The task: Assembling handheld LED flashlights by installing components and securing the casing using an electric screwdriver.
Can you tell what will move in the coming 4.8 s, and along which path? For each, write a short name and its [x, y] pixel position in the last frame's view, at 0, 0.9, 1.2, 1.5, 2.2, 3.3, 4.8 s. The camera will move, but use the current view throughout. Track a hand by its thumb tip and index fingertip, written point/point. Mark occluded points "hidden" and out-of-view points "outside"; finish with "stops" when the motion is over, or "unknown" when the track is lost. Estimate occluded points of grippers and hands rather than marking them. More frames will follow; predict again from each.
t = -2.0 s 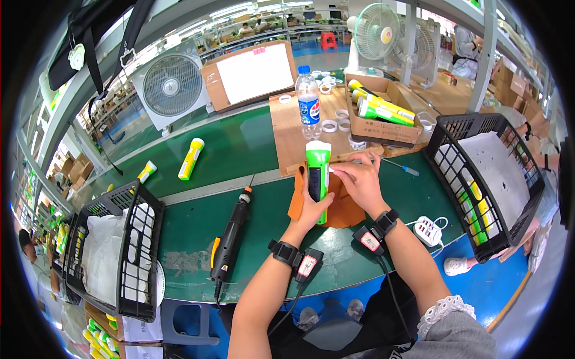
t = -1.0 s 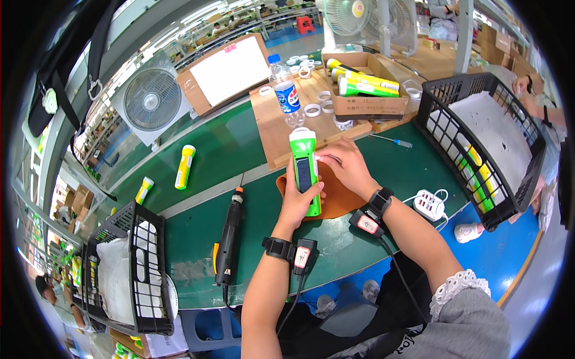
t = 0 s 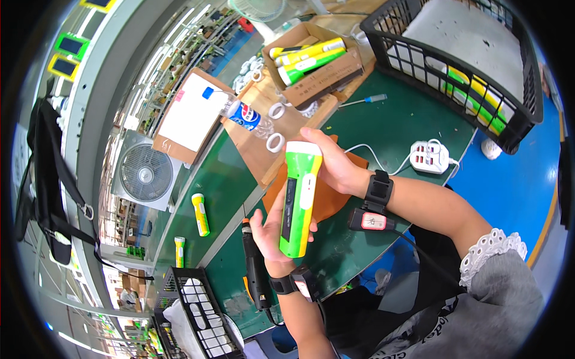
green and yellow flashlight: [299, 197] [302, 192] [268, 191] [265, 190] [256, 197] [231, 274] [274, 233]
black electric screwdriver: [256, 267] [256, 267] [256, 267] [256, 267] [256, 267] [215, 210] [211, 284]
left hand: [254, 209]/[292, 182] [283, 198]/[303, 185] [271, 195]/[265, 182] [266, 197]/[268, 183] [265, 195]/[271, 183] [209, 268]/[213, 260] [265, 224]/[254, 215]
right hand: [307, 127]/[287, 146] [305, 128]/[295, 123] [289, 189]/[279, 168] [298, 212]/[283, 176] [294, 198]/[284, 181] [202, 203]/[193, 161] [204, 306]/[168, 235]

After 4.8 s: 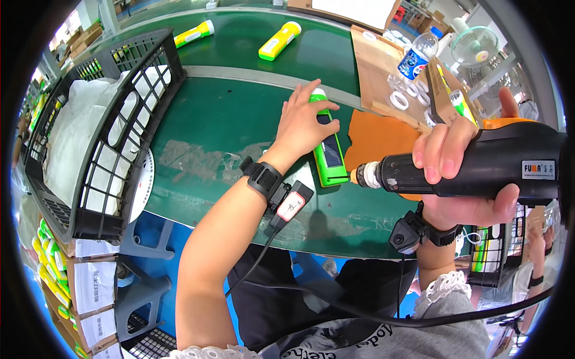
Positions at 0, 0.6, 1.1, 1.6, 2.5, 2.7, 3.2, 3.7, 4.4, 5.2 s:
green and yellow flashlight: [327, 142] [332, 141] [332, 141] [335, 139] [335, 140] [336, 139] [336, 138] [312, 118] [328, 116] [342, 150]
black electric screwdriver: [472, 163] [467, 169] [447, 154] [421, 129] [418, 125] [417, 128] [511, 184] [501, 155] [519, 167] [519, 159]
left hand: [333, 126]/[335, 108] [337, 126]/[335, 117] [339, 125]/[336, 116] [341, 127]/[337, 119] [341, 128]/[338, 119] [342, 127]/[339, 119] [343, 125]/[310, 79] [317, 87]/[308, 79] [316, 83]/[331, 78] [360, 151]/[356, 114]
right hand: [527, 210]/[493, 75] [526, 216]/[495, 78] [496, 195]/[441, 46] [481, 139]/[424, 41] [480, 113]/[427, 51] [477, 117]/[425, 56] unknown

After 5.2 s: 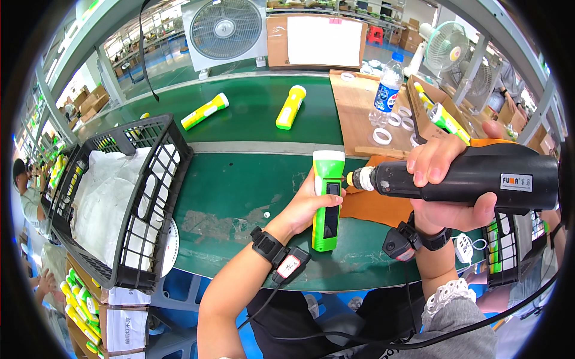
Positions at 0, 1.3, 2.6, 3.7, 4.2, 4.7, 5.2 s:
green and yellow flashlight: [327, 201] [337, 217] [334, 211] [271, 155] [276, 158] [296, 165] [533, 168]
black electric screwdriver: [458, 176] [391, 101] [474, 144] [324, 217] [326, 219] [330, 228] [330, 228]
left hand: [341, 200]/[335, 166] [351, 216]/[335, 180] [348, 202]/[334, 187] [256, 144]/[267, 135] [259, 144]/[289, 130] [301, 185]/[297, 140] [279, 148]/[295, 151]
right hand: [503, 217]/[485, 109] [371, 106]/[363, 76] [427, 180]/[458, 44] [345, 205]/[316, 195] [345, 201]/[341, 190] [315, 210]/[325, 167] [522, 183]/[532, 183]

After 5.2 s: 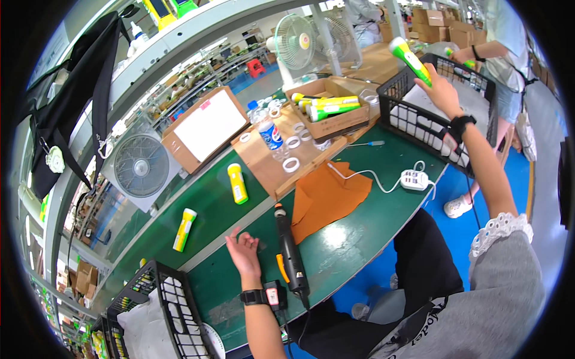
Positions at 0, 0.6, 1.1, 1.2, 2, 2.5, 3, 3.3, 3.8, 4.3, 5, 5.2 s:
green and yellow flashlight: [237, 183] [237, 183] [244, 180] [249, 177] [300, 215] [291, 211] [304, 207] [302, 210] [309, 200] [300, 204] [308, 203] [308, 199]
black electric screwdriver: [290, 254] [287, 254] [234, 287] [238, 284] [234, 287] stops
white charging cable: [367, 172] [367, 172] [367, 172] [367, 172] [367, 172] [367, 172] [335, 166] [316, 162] [345, 210] [313, 186] [315, 182] [317, 178]
left hand: [227, 236]/[239, 228] [294, 254]/[272, 232] [244, 289]/[227, 276] [248, 282]/[230, 270] [291, 200]/[294, 203] [275, 196]/[282, 198] [294, 191]/[295, 194] [291, 193]/[293, 196] [319, 194]/[286, 188] [294, 196]/[280, 193] [313, 193]/[291, 187] [320, 193]/[290, 184]
right hand: [415, 84]/[424, 72] [328, 145]/[322, 140] [249, 209]/[247, 202] [252, 198]/[249, 195] [324, 232]/[312, 215] [342, 231]/[319, 216] [328, 168]/[323, 159] [323, 163]/[312, 158] [315, 187]/[313, 179] [318, 189]/[310, 183] [318, 178]/[313, 175] [318, 175]/[314, 172]

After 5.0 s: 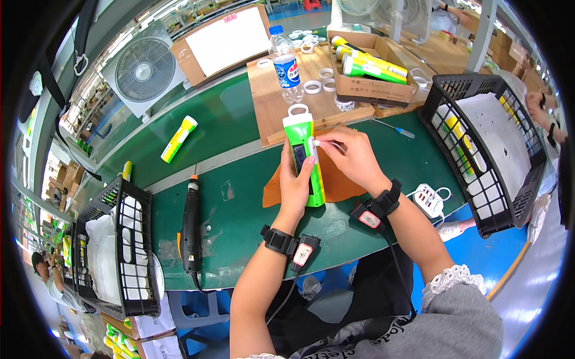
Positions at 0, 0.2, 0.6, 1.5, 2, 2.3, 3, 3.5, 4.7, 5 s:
green and yellow flashlight: [305, 161] [307, 157] [278, 155] [291, 150] [288, 148] [287, 149] [340, 153] [353, 149] [338, 144] [319, 166]
white charging cable: [322, 144] [326, 139] [338, 150] [361, 173] stops
left hand: [313, 158]/[292, 138] [321, 161]/[291, 134] [278, 154]/[284, 145] [268, 149]/[280, 131] [287, 158]/[274, 133] [292, 160]/[271, 134] [347, 183]/[318, 145] [345, 180]/[328, 148] [323, 167]/[320, 150] [308, 156]/[318, 148]
right hand: [325, 144]/[320, 137] [327, 140]/[324, 134] [333, 138]/[334, 134] [303, 172]/[300, 138] [314, 152]/[296, 141] [309, 158]/[295, 142] [347, 165]/[333, 120] [365, 156]/[363, 104] [378, 117]/[331, 113] [340, 126]/[322, 124]

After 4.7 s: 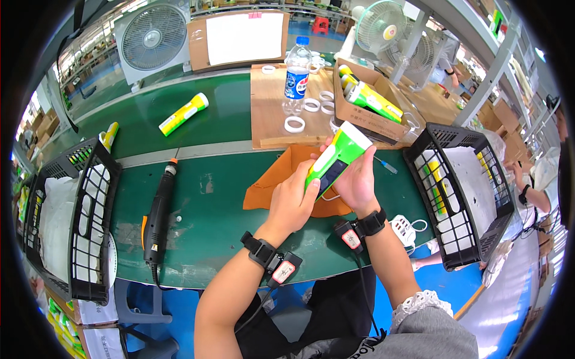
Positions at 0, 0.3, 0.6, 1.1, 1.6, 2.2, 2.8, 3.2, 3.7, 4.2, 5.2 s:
green and yellow flashlight: [336, 162] [309, 179] [273, 154] [197, 211] [120, 278] [189, 231] [190, 230] [192, 229] [195, 228] [150, 246] [184, 274]
black electric screwdriver: [159, 215] [159, 215] [159, 215] [159, 215] [171, 187] [167, 128] [111, 139] [112, 141] [129, 135] [194, 218] [189, 225]
left hand: [316, 181]/[315, 164] [303, 167]/[311, 162] [259, 146]/[278, 146] [185, 213]/[194, 184] [133, 279]/[111, 266] [197, 250]/[179, 227] [196, 250]/[177, 228] [200, 250]/[182, 229] [201, 249]/[183, 229] [167, 257]/[140, 243] [219, 320]/[167, 242]
right hand: [379, 145]/[336, 132] [339, 146]/[321, 141] [343, 157]/[341, 156] [224, 209]/[213, 202] [165, 190]/[154, 173] [142, 137]/[159, 90] [97, 184]/[101, 136] [98, 184]/[102, 142] [110, 175]/[113, 140] [201, 205]/[156, 211] [223, 326]/[197, 247]

